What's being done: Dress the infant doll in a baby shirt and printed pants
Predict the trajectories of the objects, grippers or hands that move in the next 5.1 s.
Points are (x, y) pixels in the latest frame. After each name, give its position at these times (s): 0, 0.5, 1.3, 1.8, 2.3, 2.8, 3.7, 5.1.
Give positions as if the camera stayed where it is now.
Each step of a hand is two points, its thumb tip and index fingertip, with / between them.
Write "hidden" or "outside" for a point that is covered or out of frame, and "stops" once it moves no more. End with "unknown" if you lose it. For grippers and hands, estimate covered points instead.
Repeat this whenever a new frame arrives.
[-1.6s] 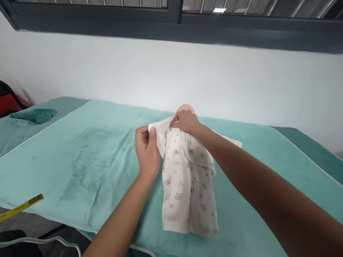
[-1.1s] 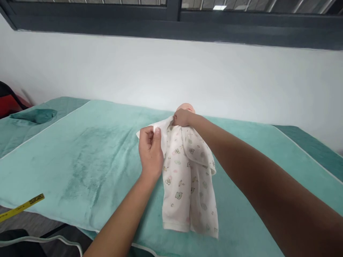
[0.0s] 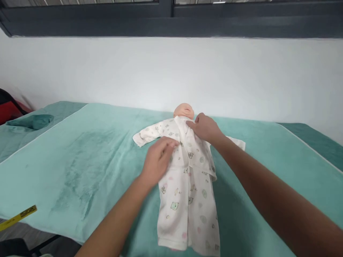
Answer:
left hand: (179, 151)/(184, 156) (183, 117)/(189, 115) (186, 113)/(187, 116) (186, 115)/(185, 116) (187, 116)/(186, 116) (186, 115)/(184, 115) (184, 121)/(185, 114) (184, 118)/(185, 115)

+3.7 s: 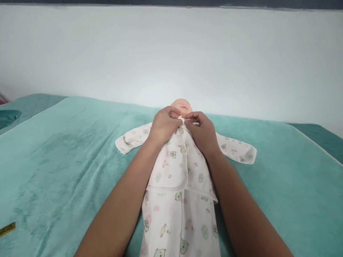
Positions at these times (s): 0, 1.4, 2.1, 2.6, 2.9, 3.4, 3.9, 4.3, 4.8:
left hand: (180, 125)/(182, 115) (180, 120)/(181, 117) (183, 117)/(179, 116) (179, 124)/(179, 108) (179, 123)/(184, 120) (182, 122)/(182, 124) (182, 120)/(179, 123) (179, 119)/(182, 118) (174, 119)/(180, 119)

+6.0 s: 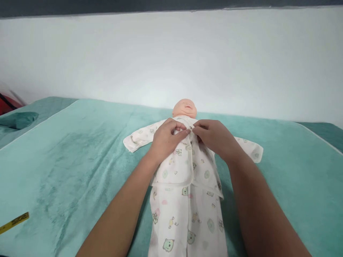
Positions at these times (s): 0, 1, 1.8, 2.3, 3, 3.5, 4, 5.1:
left hand: (188, 130)/(187, 132) (185, 127)/(184, 132) (187, 132)/(186, 134) (184, 132)/(185, 132) (185, 132)/(183, 126) (180, 131)/(184, 132) (182, 142)/(184, 148) (192, 148)/(187, 153)
right hand: (196, 132)/(201, 137) (190, 128)/(191, 129) (187, 138)/(186, 128) (189, 132)/(186, 127) (190, 132)/(187, 129) (189, 129)/(188, 129) (185, 147)/(197, 151) (192, 144)/(202, 155)

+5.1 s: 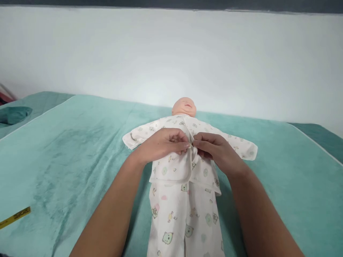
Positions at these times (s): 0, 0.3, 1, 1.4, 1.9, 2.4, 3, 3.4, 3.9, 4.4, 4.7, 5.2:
left hand: (192, 145)/(187, 150) (192, 142)/(185, 150) (190, 144)/(184, 153) (191, 146)/(182, 152) (189, 145)/(187, 150) (188, 144)/(186, 152) (186, 148)/(183, 157) (186, 147)/(184, 154) (187, 148)/(174, 160) (192, 141)/(184, 148) (196, 143)/(188, 147) (187, 144)/(182, 145)
right hand: (192, 141)/(201, 153) (193, 141)/(201, 154) (190, 150)/(193, 147) (188, 150)/(192, 147) (190, 150)/(193, 145) (192, 144)/(192, 146) (193, 176)/(199, 166) (202, 179)/(194, 172) (204, 189)/(194, 183) (200, 191)/(191, 187) (200, 191)/(189, 187) (205, 191)/(196, 189)

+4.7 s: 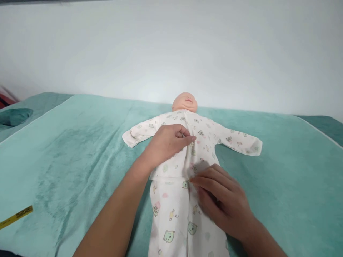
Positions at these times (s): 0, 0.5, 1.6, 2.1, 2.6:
left hand: (197, 139)/(188, 144) (187, 140)/(182, 141) (130, 145)/(125, 137) (112, 141)/(115, 133) (133, 139)/(131, 129)
right hand: (202, 189)/(190, 185) (207, 188)/(197, 187) (250, 147)/(253, 145) (256, 138)/(256, 139) (234, 140)/(234, 135)

